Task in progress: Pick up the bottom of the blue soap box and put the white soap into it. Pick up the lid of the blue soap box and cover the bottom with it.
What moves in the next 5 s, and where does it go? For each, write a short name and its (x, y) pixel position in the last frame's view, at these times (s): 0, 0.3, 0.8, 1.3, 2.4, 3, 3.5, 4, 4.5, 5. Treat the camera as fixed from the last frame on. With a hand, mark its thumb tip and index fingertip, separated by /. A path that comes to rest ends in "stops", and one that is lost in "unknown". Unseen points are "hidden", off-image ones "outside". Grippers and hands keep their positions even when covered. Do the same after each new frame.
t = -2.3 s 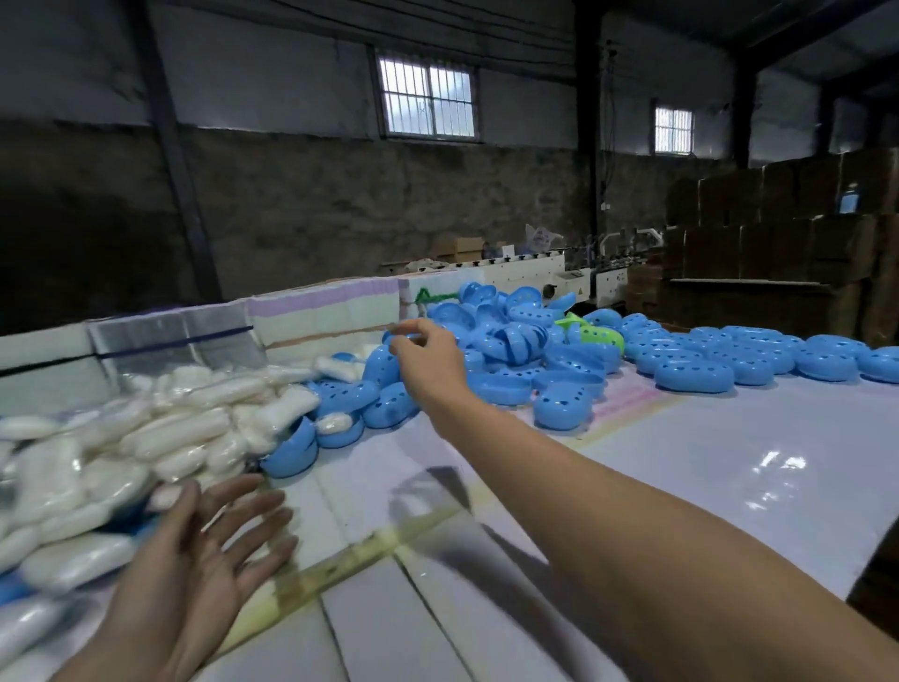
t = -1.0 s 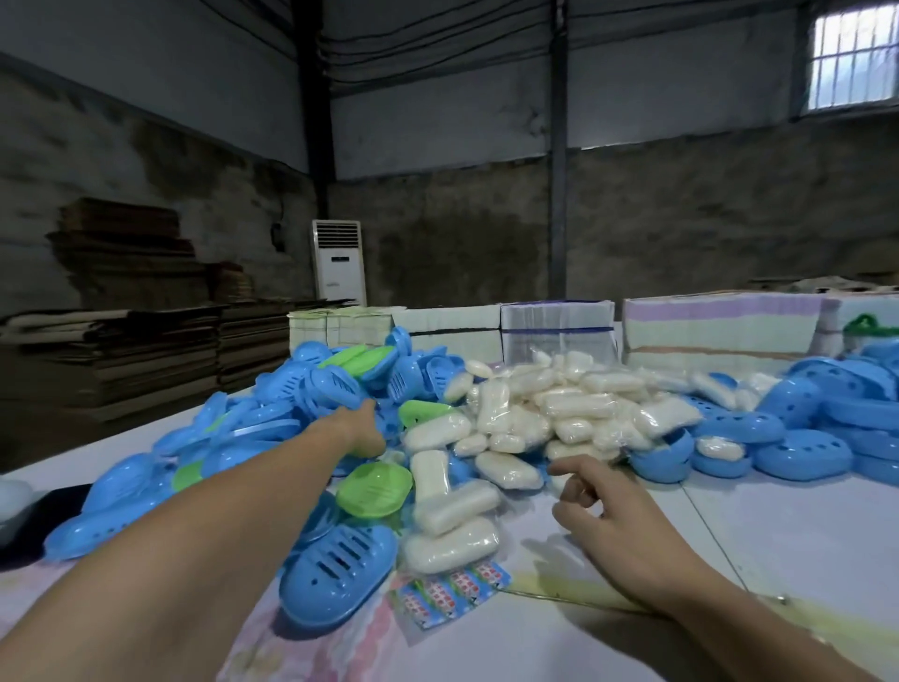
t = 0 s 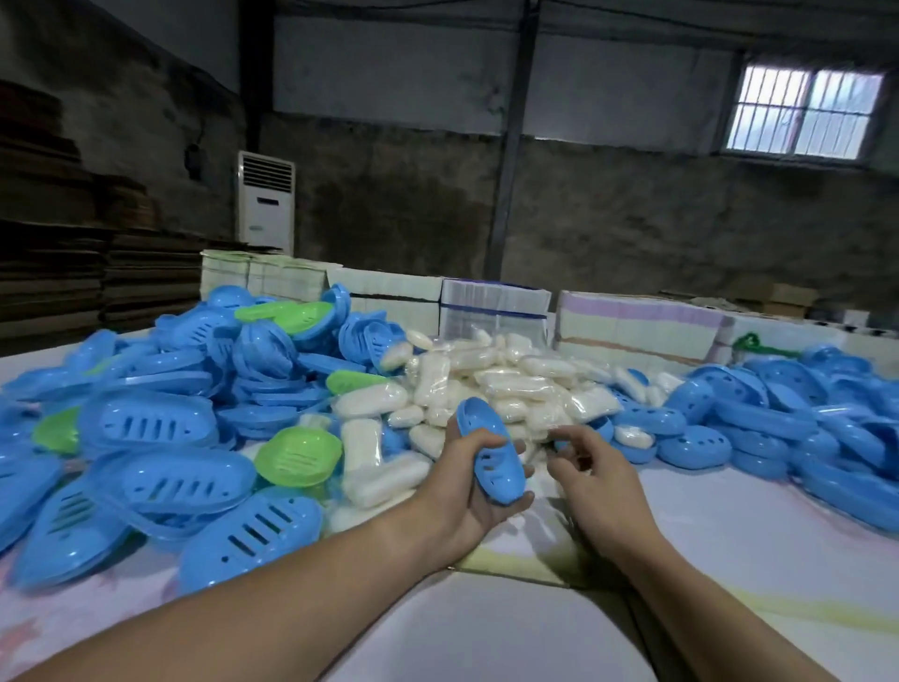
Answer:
blue slotted soap box bottom: (490, 450) (498, 452) (501, 454) (494, 462) (479, 468) (510, 471) (515, 472) (510, 471) stops
wrapped white soap bar: hidden hidden hidden (518, 450) (486, 428) (511, 458) (520, 462) (513, 464) stops
blue perforated soap box lid: (586, 442) (586, 442) (586, 442) (586, 442) (586, 442) (586, 442) (586, 442) (582, 448) (593, 439) (599, 405)
left hand: (510, 445)/(502, 422) (475, 406)/(522, 435) (474, 405)/(520, 440) (457, 404)/(518, 437) (467, 404)/(536, 436) (519, 425)/(558, 454) (542, 453)/(560, 466) (531, 472)/(555, 475) (529, 472)/(551, 467) (527, 469)/(553, 464)
right hand: (555, 462)/(545, 434) (560, 420)/(575, 442) (564, 405)/(571, 425) (556, 429)/(575, 446) (482, 457)/(501, 474) (535, 428)/(528, 429) (605, 450)/(607, 414) (594, 447)/(603, 429) (584, 433)/(607, 436) (653, 373)/(630, 413)

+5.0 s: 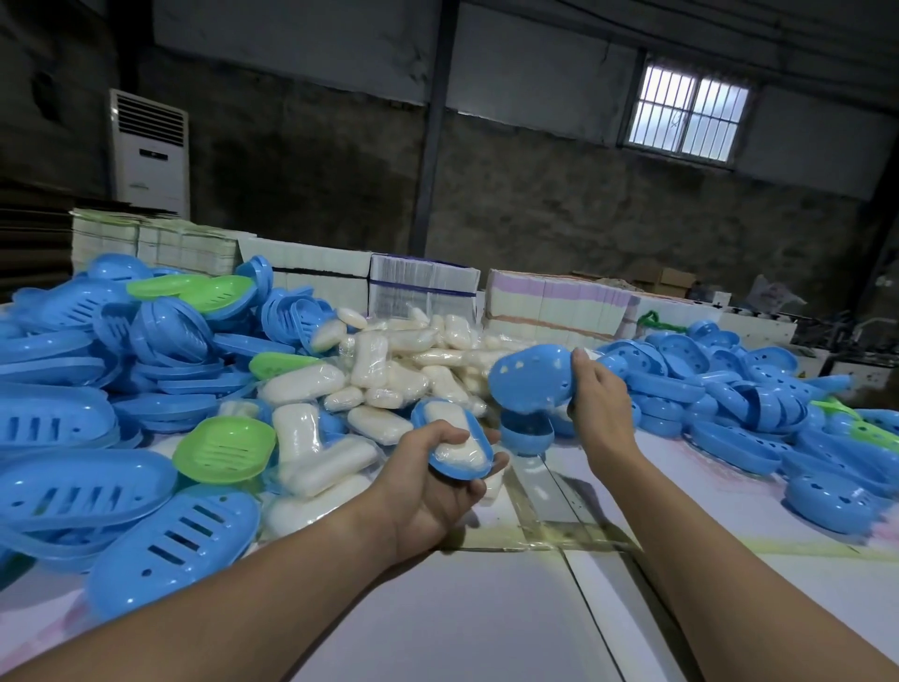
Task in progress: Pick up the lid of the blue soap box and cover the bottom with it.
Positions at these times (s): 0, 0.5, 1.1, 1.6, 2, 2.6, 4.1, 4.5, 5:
blue slotted soap box bottom: (452, 443) (443, 446) (445, 446) (428, 430) (422, 421) (427, 420) stops
blue perforated soap box lid: (532, 378) (500, 407) (461, 423) (449, 415) (437, 405) (437, 404) (428, 405) (430, 399) (442, 401)
left hand: (474, 443)/(495, 437) (425, 386)/(474, 408) (420, 384)/(475, 404) (411, 379)/(444, 399) (395, 363)/(449, 394) (401, 367)/(439, 387) (407, 357)/(428, 373) (409, 349)/(424, 361) (429, 354)/(427, 371)
right hand: (582, 347)/(562, 384) (518, 354)/(536, 410) (465, 378)/(461, 388) (443, 429)/(438, 367) (431, 418)/(434, 361) (432, 416)/(430, 357) (427, 422)/(427, 357) (432, 424)/(425, 355) (440, 433)/(419, 355)

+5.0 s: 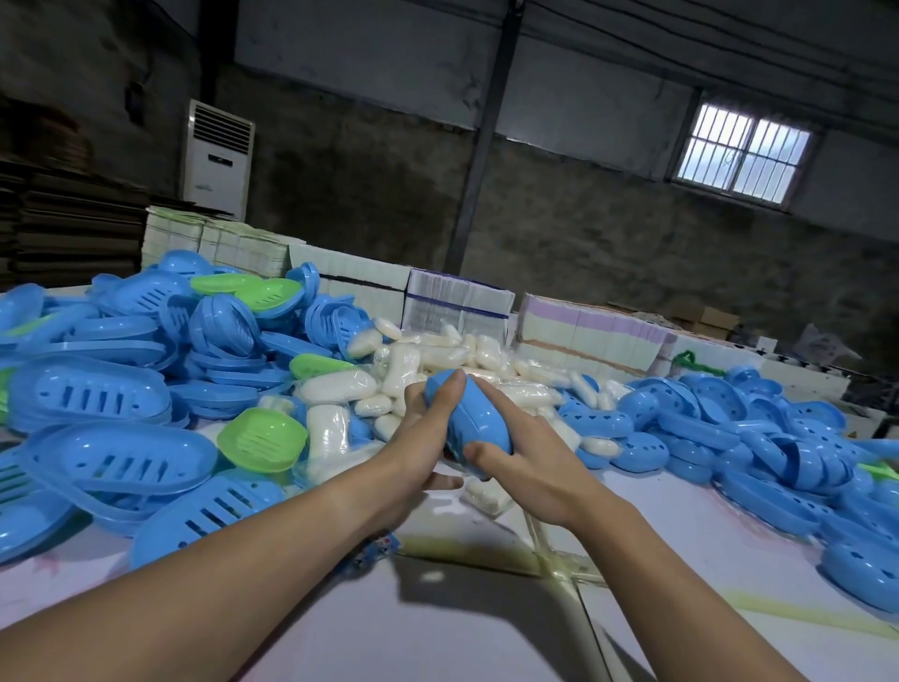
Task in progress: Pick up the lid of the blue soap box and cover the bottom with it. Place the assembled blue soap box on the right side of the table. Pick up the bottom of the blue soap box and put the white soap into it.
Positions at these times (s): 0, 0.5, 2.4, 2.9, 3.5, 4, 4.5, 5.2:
left hand: (462, 371)/(458, 388) (452, 362)/(464, 371) unknown

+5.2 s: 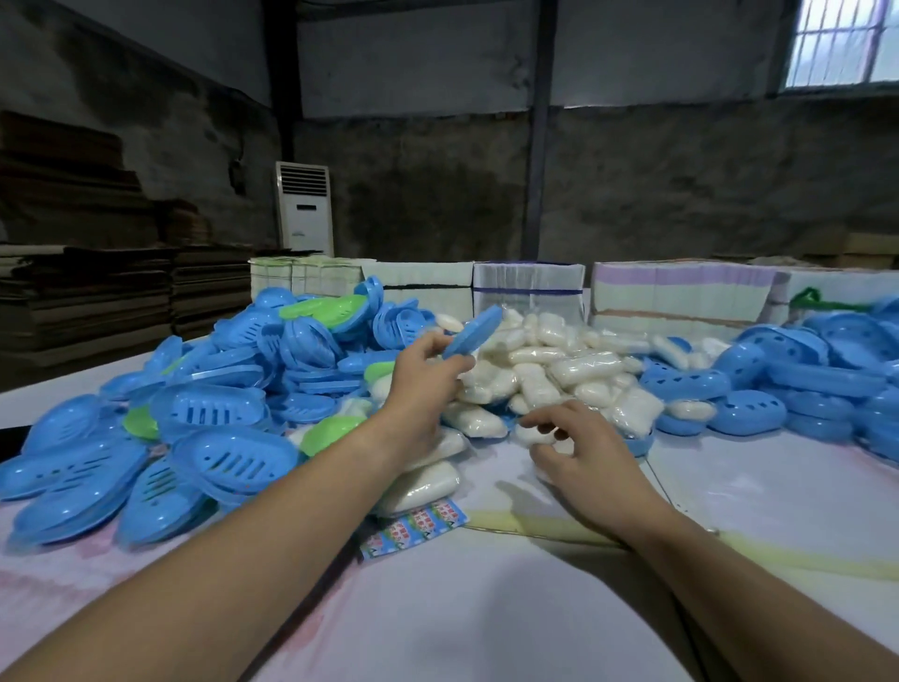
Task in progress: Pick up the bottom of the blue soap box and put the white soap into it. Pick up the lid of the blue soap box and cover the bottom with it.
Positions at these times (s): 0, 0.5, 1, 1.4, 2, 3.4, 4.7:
blue slotted soap box bottom: (473, 333) (509, 398) (464, 387) (491, 400) (515, 426) (551, 450) (532, 445)
wrapped white soap bar: (538, 436) (538, 436) (538, 436) (579, 470) (539, 427) (558, 443) hidden
blue perforated soap box lid: (684, 384) (684, 384) (684, 384) (684, 384) (684, 384) (673, 385) (544, 419)
left hand: (470, 362)/(467, 354) (503, 420)/(489, 384) (463, 366)/(492, 379) (469, 380)/(505, 393) (523, 398)/(534, 377) (512, 408)/(577, 437) (541, 409)/(545, 384)
right hand: (533, 448)/(517, 426) (533, 430)/(523, 419) (543, 441)/(562, 414) (547, 475)/(553, 479) (537, 464)/(508, 416) (666, 399)/(700, 379) (536, 421)/(559, 372)

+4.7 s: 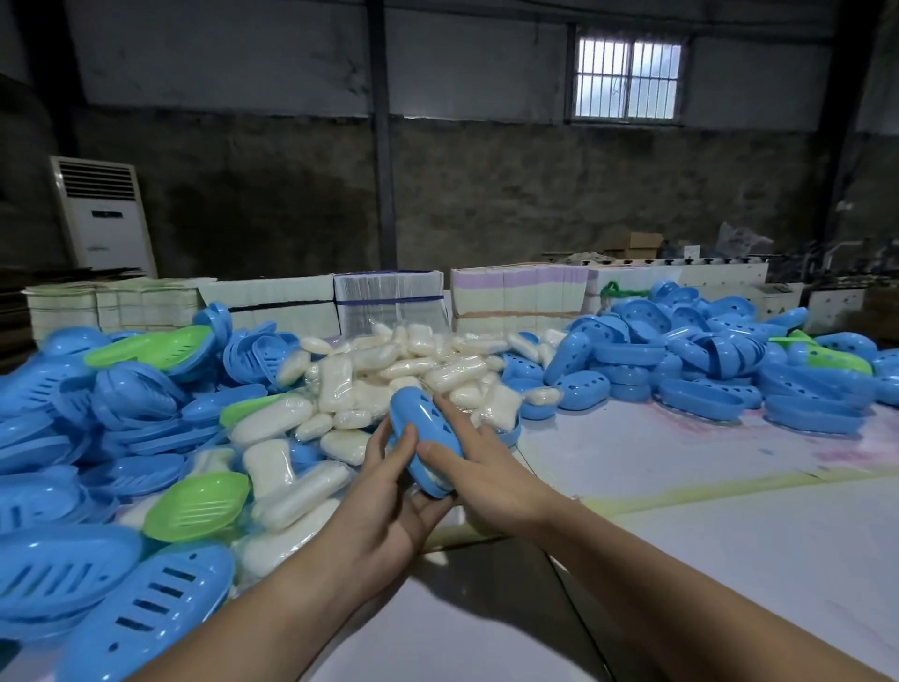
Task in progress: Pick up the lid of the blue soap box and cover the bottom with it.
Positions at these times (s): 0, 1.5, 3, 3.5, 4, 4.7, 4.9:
blue slotted soap box bottom: (417, 461) (398, 417) (422, 442) (421, 440) (419, 441) (412, 417) (401, 416)
blue perforated soap box lid: (426, 433) (423, 418) (429, 432) (427, 429) (420, 428) (432, 410) (422, 414)
left hand: (421, 425)/(422, 398) (418, 416)/(397, 374) (429, 421)/(408, 381) (425, 416)/(409, 386) (420, 422)/(411, 389) (426, 421)/(418, 383) (427, 428)/(398, 377)
right hand: (418, 438)/(433, 384) (414, 425)/(431, 372) (431, 440)/(430, 383) (426, 432)/(426, 375) (419, 437)/(426, 375) (431, 421)/(437, 360) (424, 427)/(432, 370)

